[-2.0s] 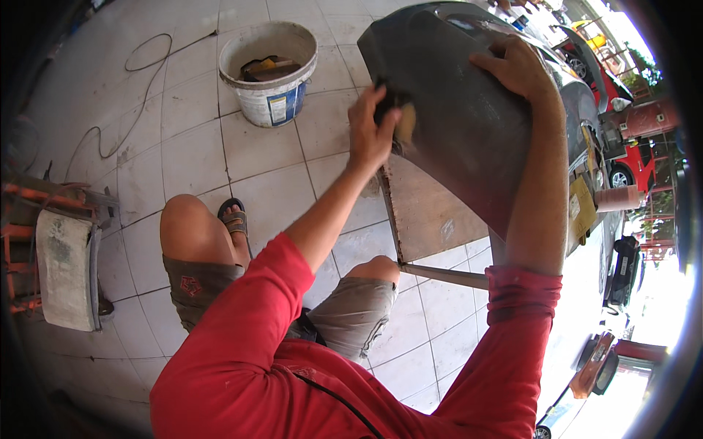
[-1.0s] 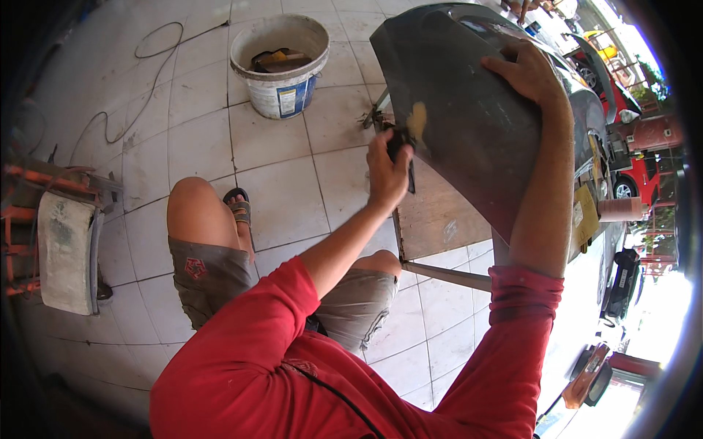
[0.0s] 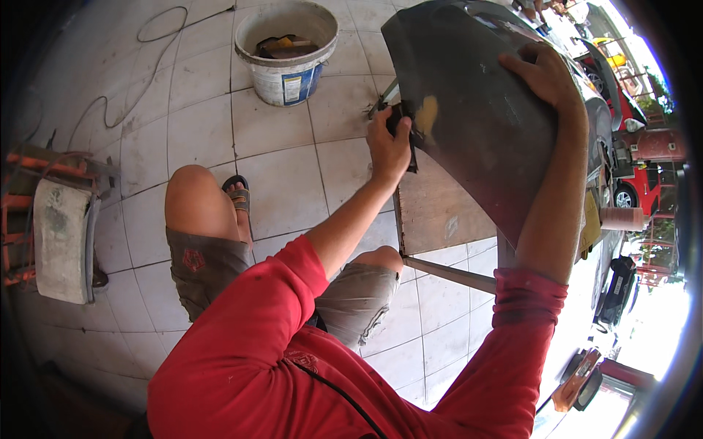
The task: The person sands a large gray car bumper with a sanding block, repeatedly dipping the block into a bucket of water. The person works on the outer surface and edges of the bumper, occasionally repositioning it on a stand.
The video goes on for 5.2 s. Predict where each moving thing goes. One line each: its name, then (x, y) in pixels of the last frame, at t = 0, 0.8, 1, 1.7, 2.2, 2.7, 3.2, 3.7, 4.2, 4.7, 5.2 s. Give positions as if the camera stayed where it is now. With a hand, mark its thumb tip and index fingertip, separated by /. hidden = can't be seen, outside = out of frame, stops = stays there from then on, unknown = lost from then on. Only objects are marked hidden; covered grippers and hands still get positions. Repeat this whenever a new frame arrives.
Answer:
black sanding block: (403, 133) (411, 132) (403, 90) (400, 97) (413, 141) (416, 147) (404, 151) (420, 163) (397, 171) (427, 194) (365, 143)
left hand: (412, 130)/(396, 118) (417, 114)/(399, 102) (409, 86)/(394, 77) (411, 90)/(394, 81) (414, 127)/(399, 107) (425, 145)/(408, 125) (419, 152)/(402, 134) (423, 153)/(408, 131) (407, 180)/(381, 129) (433, 208)/(414, 150) (365, 125)/(347, 114)

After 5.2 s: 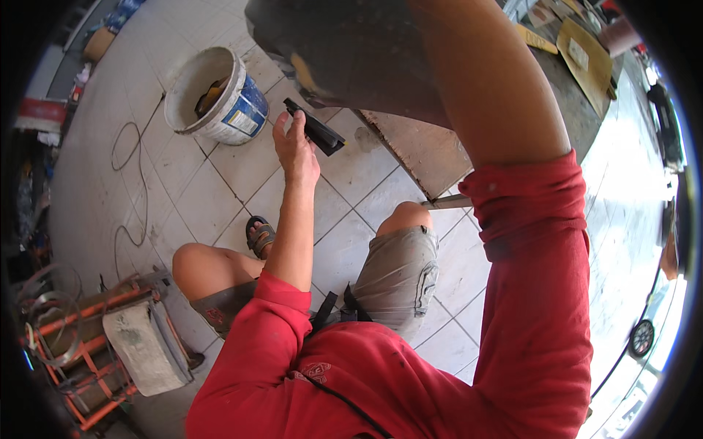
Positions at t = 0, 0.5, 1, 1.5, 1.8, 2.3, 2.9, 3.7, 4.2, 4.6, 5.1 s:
black sanding block: (314, 127) (325, 110) (339, 102) (314, 71) (314, 79) (323, 75) (321, 73) (299, 65) (328, 76) (335, 87) (295, 68)
left hand: (296, 115)/(284, 115) (326, 99)/(308, 92) (338, 83)/(316, 78) (306, 64)/(294, 67) (315, 73)/(297, 71) (323, 77)/(298, 63) (327, 84)/(303, 63) (319, 71)/(290, 56) (318, 62)/(301, 66) (322, 64)/(303, 67) (289, 54)/(279, 57)

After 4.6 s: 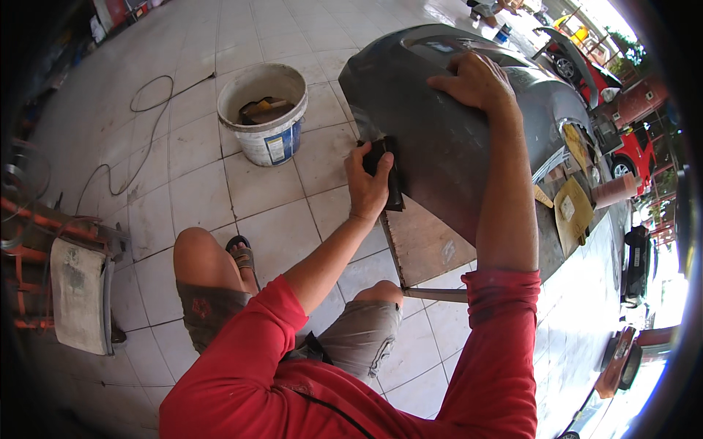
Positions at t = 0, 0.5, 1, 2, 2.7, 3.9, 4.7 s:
black sanding block: (386, 169) (361, 136) (363, 136) (367, 141) (355, 131) (265, 87) (283, 132)
left hand: (388, 147)/(368, 139) (366, 123)/(352, 118) (368, 125)/(350, 118) (376, 149)/(369, 122) (365, 140)/(352, 117) (272, 66)/(273, 72) (293, 138)/(293, 134)
right hand: (435, 84)/(455, 74) (427, 82)/(444, 75) (431, 82)/(435, 68) (427, 81)/(449, 76) (424, 82)/(440, 74) (439, 85)/(463, 83) (417, 87)/(464, 82)

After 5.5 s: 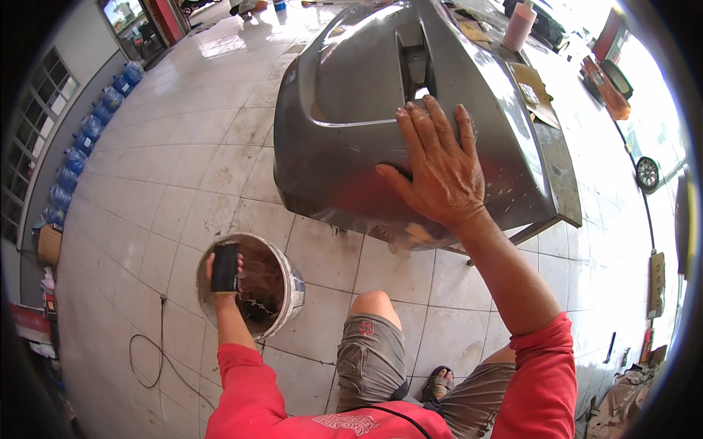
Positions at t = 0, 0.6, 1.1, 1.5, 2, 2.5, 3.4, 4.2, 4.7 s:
black sanding block: (225, 268) (259, 91) (293, 182) (310, 182) (413, 245) (352, 223) (324, 198) (398, 243) (342, 210)
left hand: (207, 255)/(226, 252) (303, 13)/(305, 24) (309, 185)/(271, 153) (333, 184)/(291, 155) (419, 245)/(398, 223) (377, 221)/(337, 206) (354, 196)/(306, 200) (399, 240)/(376, 221) (362, 209)/(333, 192)
right hand: (377, 166)/(398, 111) (409, 151)/(401, 94) (479, 147)/(498, 92) (493, 212)/(494, 202) (445, 204)/(421, 213) (445, 205)/(414, 213) (448, 206)/(413, 208) (436, 199)/(409, 201) (438, 204)/(407, 206)

